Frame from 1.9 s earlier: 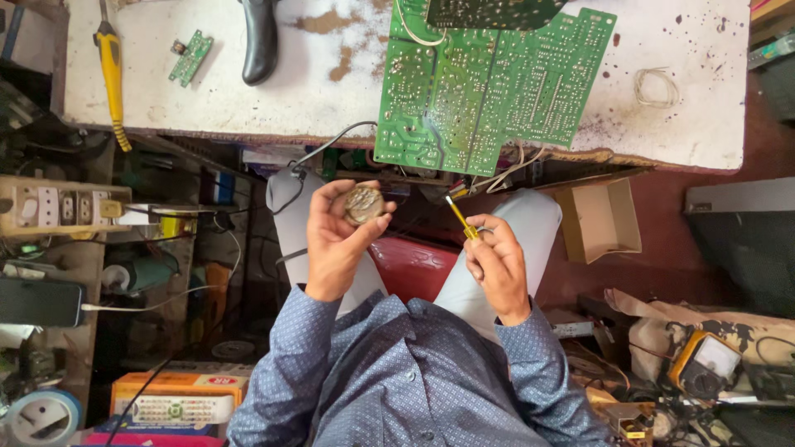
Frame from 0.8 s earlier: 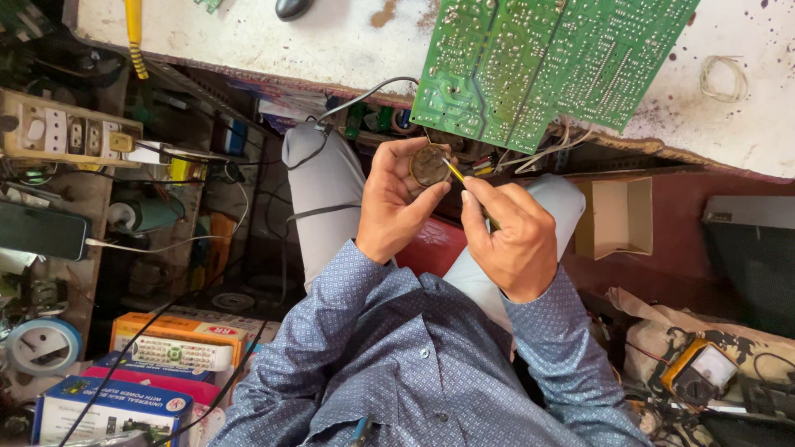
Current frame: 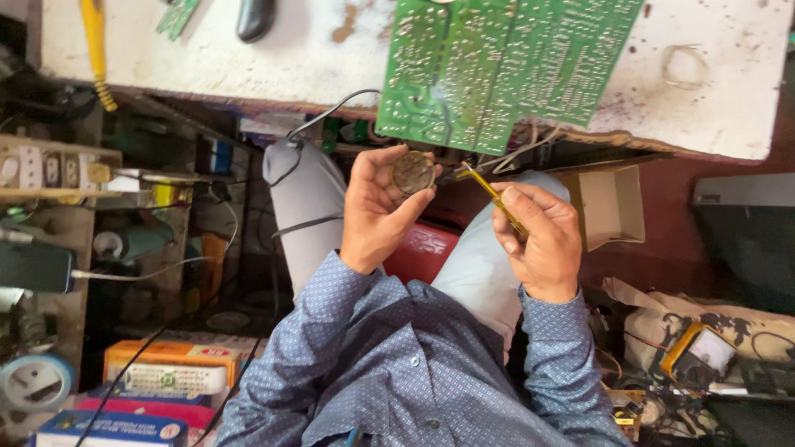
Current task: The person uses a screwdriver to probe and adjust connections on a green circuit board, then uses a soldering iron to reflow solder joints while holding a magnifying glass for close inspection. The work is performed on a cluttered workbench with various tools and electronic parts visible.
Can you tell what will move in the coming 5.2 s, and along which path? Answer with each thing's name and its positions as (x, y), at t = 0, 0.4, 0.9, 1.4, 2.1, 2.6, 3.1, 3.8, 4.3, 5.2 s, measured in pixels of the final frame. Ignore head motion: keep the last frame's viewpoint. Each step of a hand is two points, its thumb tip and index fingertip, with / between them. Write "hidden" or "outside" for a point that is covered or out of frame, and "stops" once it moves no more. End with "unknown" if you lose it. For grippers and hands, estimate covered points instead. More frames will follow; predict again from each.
small round tin of brown flux: (414, 174) (457, 185) (485, 164) stops
yellow screwdriver: (497, 202) (591, 146) (575, 130) (553, 152) (561, 158) (561, 156) (558, 159) (558, 161) (572, 119) (570, 130)
left hand: (427, 194)/(404, 152) (470, 210)/(452, 157) (499, 193)/(482, 139) (500, 188)/(481, 136) stops
right hand: (514, 195)/(497, 191) (585, 145)/(591, 130) (569, 130)/(583, 111) (546, 158)/(559, 137) (552, 162)/(567, 143) (551, 160)/(565, 141) (552, 162)/(565, 143) (549, 163)/(564, 145) (564, 123)/(579, 106) (586, 127)/(571, 122)

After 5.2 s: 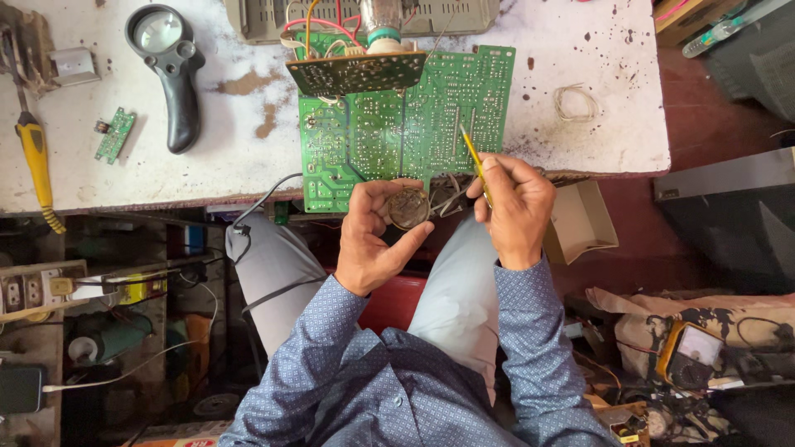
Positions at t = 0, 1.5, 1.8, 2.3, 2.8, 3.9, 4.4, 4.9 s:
yellow screwdriver: (477, 165) (471, 187) (468, 181) (474, 189) (461, 179) (466, 189) (465, 194) (470, 194)
right hand: (488, 160)/(477, 157) (466, 189)/(473, 175) (461, 184)/(466, 169) (471, 193)/(472, 175) (471, 174)/(462, 169) (462, 190)/(467, 179) stops

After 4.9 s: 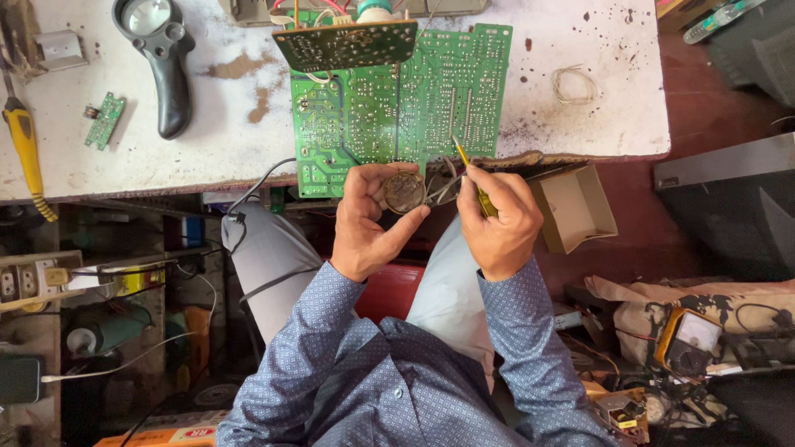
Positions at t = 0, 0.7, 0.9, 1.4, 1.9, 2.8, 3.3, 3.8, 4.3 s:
yellow screwdriver: (473, 179) (469, 167) (468, 160) (465, 158) (465, 159) (471, 147) (472, 138) (469, 157) (487, 192)
right hand: (468, 179)/(474, 166) (465, 168)/(470, 156) (479, 159)/(471, 157) (467, 167)/(466, 159) (457, 162)/(464, 150) (482, 143)/(472, 145) (468, 136)/(475, 124) (462, 160)/(470, 147) (479, 192)/(484, 179)

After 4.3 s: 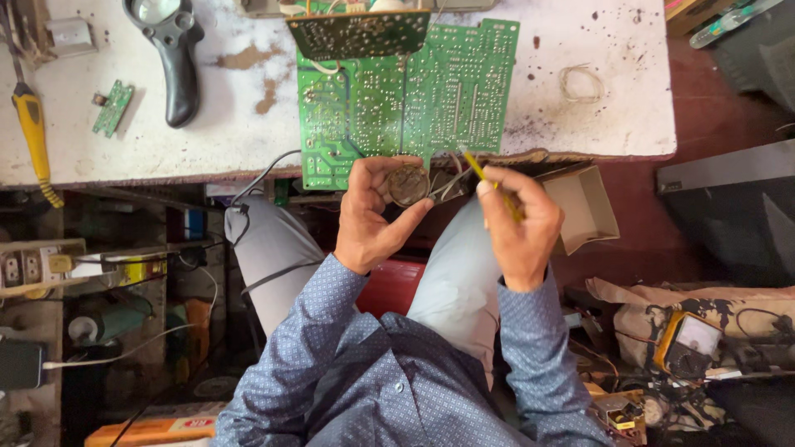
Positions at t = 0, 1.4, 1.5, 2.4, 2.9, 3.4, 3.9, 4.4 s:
yellow screwdriver: (491, 185) (496, 190) (501, 169) (492, 134) (493, 133) (494, 142) stops
right hand: (483, 185)/(487, 172) (507, 187)/(498, 180) (510, 176)/(507, 161) (485, 135)/(495, 116) (487, 136)/(494, 117) (487, 144)/(496, 125) (488, 137)/(495, 123) (489, 144)/(495, 131)

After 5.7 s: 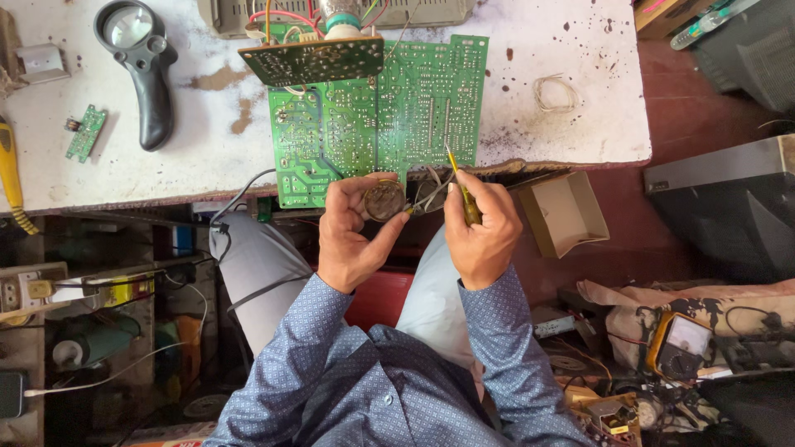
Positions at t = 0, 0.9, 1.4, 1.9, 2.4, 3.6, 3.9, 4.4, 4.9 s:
yellow screwdriver: (462, 186) (463, 186) (466, 186) (454, 190) (455, 180) (422, 218) (447, 208) (470, 171) (462, 182)
right hand: (455, 187)/(461, 171) (458, 187)/(465, 174) (463, 183)/(468, 171) (446, 193)/(451, 176) (450, 185)/(458, 167) (418, 217)/(419, 201) (457, 210)/(449, 200) (466, 171)/(472, 158) (457, 181)/(462, 166)

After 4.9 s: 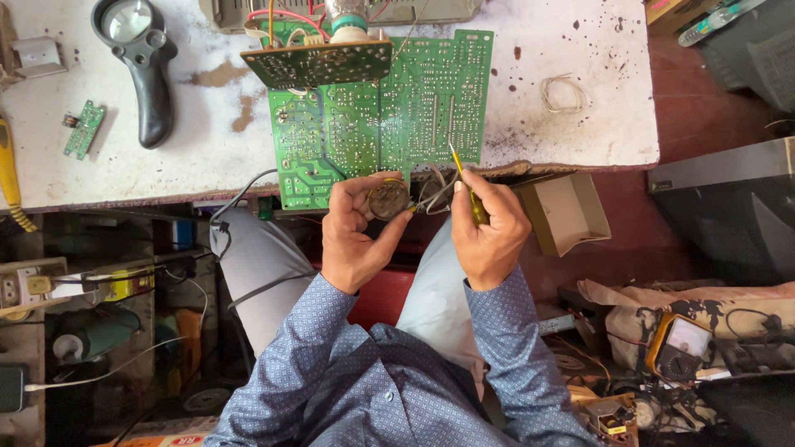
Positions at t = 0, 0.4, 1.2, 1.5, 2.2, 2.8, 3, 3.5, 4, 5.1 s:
yellow screwdriver: (468, 186) (472, 161) (476, 158) (471, 175) (469, 192) (468, 162) (469, 163) (469, 167) (470, 141) (463, 188)
right hand: (463, 185)/(469, 170) (484, 162)/(475, 155) (474, 157)/(479, 142) (465, 174)/(470, 162) (463, 190)/(470, 176) (463, 166)/(470, 148) (465, 167)/(470, 150) (461, 168)/(470, 153) (463, 143)/(471, 128) (456, 188)/(464, 175)

